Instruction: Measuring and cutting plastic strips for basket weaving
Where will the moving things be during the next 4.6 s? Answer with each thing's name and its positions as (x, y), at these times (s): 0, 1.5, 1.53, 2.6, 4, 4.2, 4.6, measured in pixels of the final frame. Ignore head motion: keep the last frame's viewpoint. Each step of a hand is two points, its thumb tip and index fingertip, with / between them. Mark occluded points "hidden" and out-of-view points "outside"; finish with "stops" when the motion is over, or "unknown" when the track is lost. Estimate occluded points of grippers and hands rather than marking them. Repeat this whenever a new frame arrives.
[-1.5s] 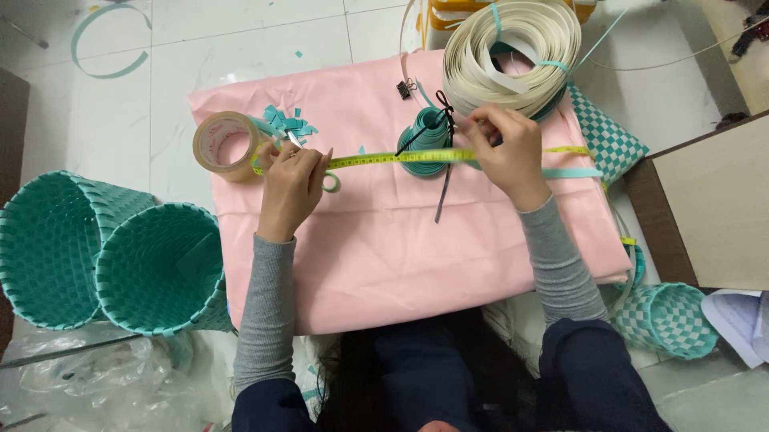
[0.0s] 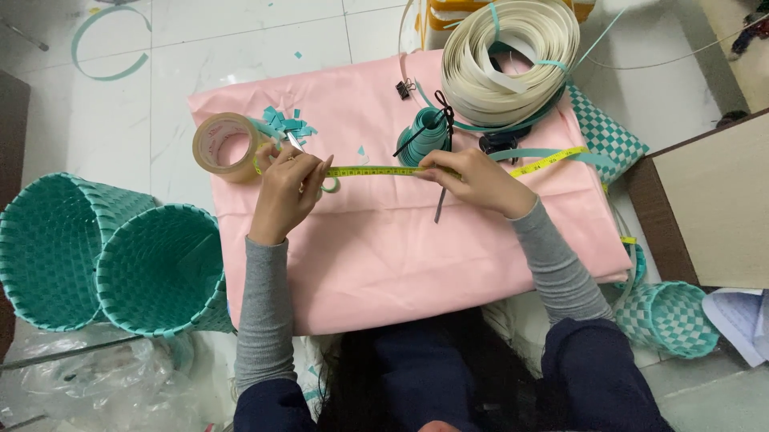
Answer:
yellow measuring tape: (390, 172) (379, 189) (379, 188) (383, 188) (385, 192) stops
long teal plastic strip: (348, 168) (362, 185) (362, 185) (280, 177) (313, 199) stops
left hand: (326, 157)/(322, 173) (354, 174)/(345, 190) (354, 173)/(345, 189) (365, 176)/(358, 185) (351, 273)/(371, 267) (373, 412)/outside (400, 395)/outside
right hand: (426, 172)/(420, 172) (408, 188)/(401, 194) (408, 187)/(401, 193) (410, 194)/(399, 189) (404, 190)/(398, 195) (410, 191)/(400, 190) (412, 194)/(402, 191)

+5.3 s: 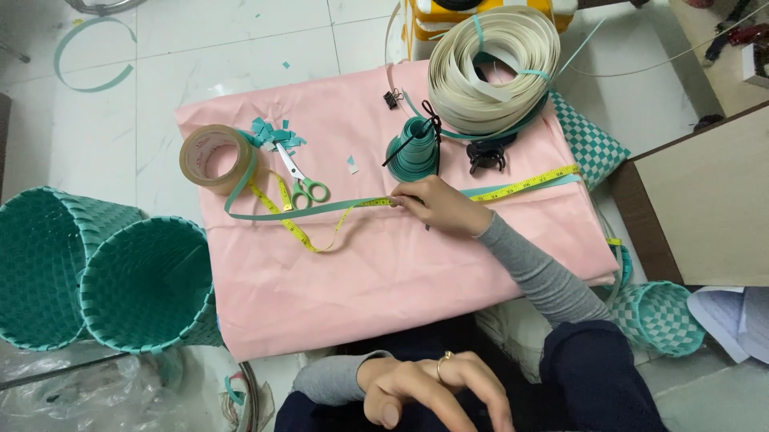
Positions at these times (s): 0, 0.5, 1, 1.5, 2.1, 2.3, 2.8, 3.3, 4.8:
left hand: (395, 412)/outside (389, 399)/(457, 431) (390, 377)/(449, 425) (398, 388)/outside (363, 250)/(387, 248) (366, 257)/(389, 252) (436, 423)/(456, 419) (397, 415)/(441, 415) (381, 409)/(468, 428)

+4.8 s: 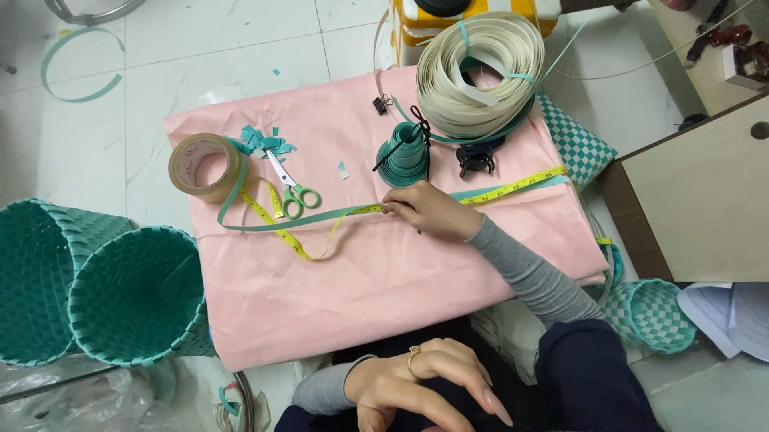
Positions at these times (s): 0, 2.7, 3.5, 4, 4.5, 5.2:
yellow measuring tape: (370, 209) (339, 243) (328, 243) (334, 242) (377, 199) (383, 184)
long teal plastic strip: (298, 222) (275, 256) (264, 254) (270, 259) (307, 209) (288, 204)
left hand: (373, 416)/outside outside outside unknown
right hand: (393, 208)/(384, 206) (362, 245)/(357, 240) (352, 242)/(346, 240) (355, 240)/(349, 237) (400, 199)/(392, 200) (392, 180)/(385, 186)

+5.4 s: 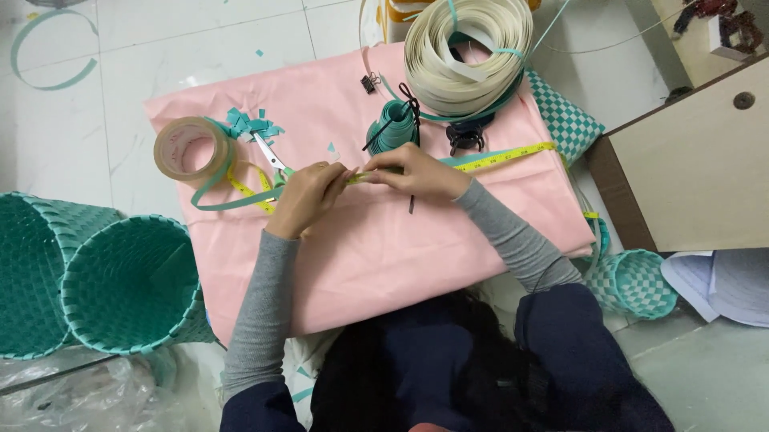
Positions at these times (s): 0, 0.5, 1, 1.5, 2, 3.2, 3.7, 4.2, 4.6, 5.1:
yellow measuring tape: (357, 179) (360, 177) (360, 185) (358, 178) (365, 177) (442, 172) (451, 171) (374, 184) (361, 170) (374, 161)
green-handled scissors: (275, 163) (275, 163) (275, 163) (275, 163) (275, 163) (267, 157) (264, 148) (298, 149) (379, 187) (372, 208)
left hand: (344, 170)/(337, 185) (334, 172)/(334, 182) (349, 176)/(354, 173) (347, 166)/(342, 177) (346, 173)/(354, 174) (340, 196)/(334, 187) (351, 190)/(346, 197) (354, 189)/(360, 186) (343, 172)/(353, 178) (339, 164)/(348, 175)
right hand: (370, 176)/(364, 178) (380, 166)/(375, 175) (369, 180)/(363, 186) (378, 171)/(376, 181) (377, 168)/(374, 177) (272, 176)/(275, 170) (302, 171)/(281, 160) (335, 150)/(317, 139) (379, 204)/(368, 182) (364, 242)/(360, 215)

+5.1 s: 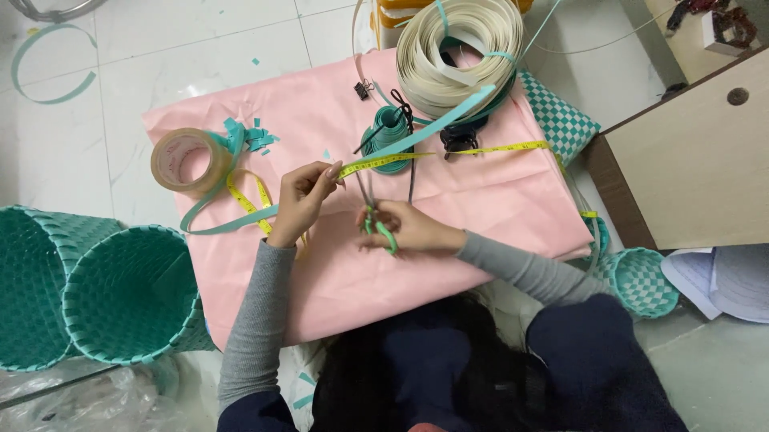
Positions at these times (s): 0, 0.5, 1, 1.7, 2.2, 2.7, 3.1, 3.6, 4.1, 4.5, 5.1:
yellow measuring tape: (370, 163) (374, 165) (374, 167) (380, 153) (356, 200) stops
green-handled scissors: (370, 210) (361, 194) (361, 195) (360, 197) (362, 196) (362, 194) (364, 198) (364, 199) (366, 199) (366, 201) (371, 190)
left hand: (336, 167)/(344, 178) (340, 170)/(347, 181) (341, 172)/(348, 182) (323, 159)/(335, 174) (322, 169)/(338, 165) (335, 167)/(343, 177) (334, 169)/(338, 190) (331, 168)/(334, 191) (336, 170)/(332, 195) (338, 172)/(334, 199) (344, 178)/(342, 200)
right hand: (362, 244)/(358, 218) (352, 218)/(352, 197) (354, 218)/(353, 198) (353, 223)/(353, 205) (353, 221)/(355, 205) (354, 220)/(355, 205) (353, 224)/(359, 207) (353, 225)/(359, 210) (351, 225)/(362, 211) (353, 224)/(363, 212) (352, 209)/(361, 202)

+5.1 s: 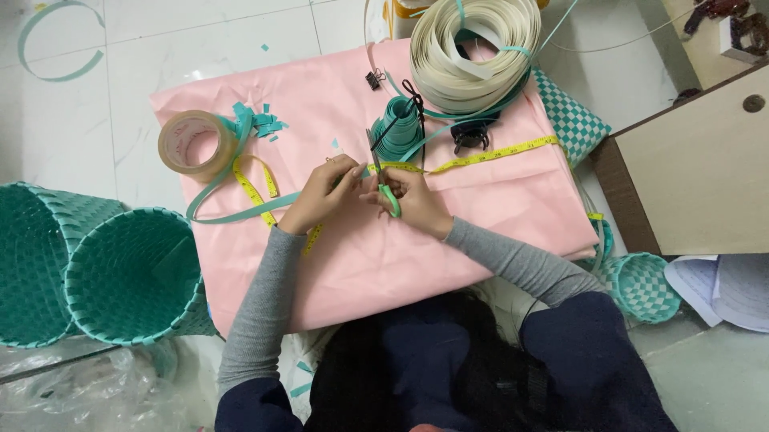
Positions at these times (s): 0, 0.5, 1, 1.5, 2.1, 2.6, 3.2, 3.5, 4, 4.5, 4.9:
long teal plastic strip: (252, 212) (218, 231) (208, 280) (36, 350) (66, 320) (132, 392) outside outside stops
green-handled scissors: (382, 180) (375, 187) (366, 196) (358, 196) stops
clear plastic bag: (90, 386) (90, 386) (90, 386) (90, 386) (90, 386) (90, 386) (90, 386) (90, 386) (122, 401) (139, 420) (149, 407)
left hand: (355, 166)/(352, 188) (307, 190)/(298, 156) (247, 263)/(234, 266) (93, 344)/(80, 356) (148, 317)/(115, 315) (168, 362)/(151, 368) (54, 353)/(12, 340) (115, 363)/(69, 360) (155, 374)/(113, 403) (192, 363)/(180, 365) (153, 384)/(124, 416)
right hand: (362, 198)/(371, 192) (358, 209)/(362, 193) (345, 212)/(349, 196) (340, 212)/(345, 202) (351, 211)/(352, 199) stops

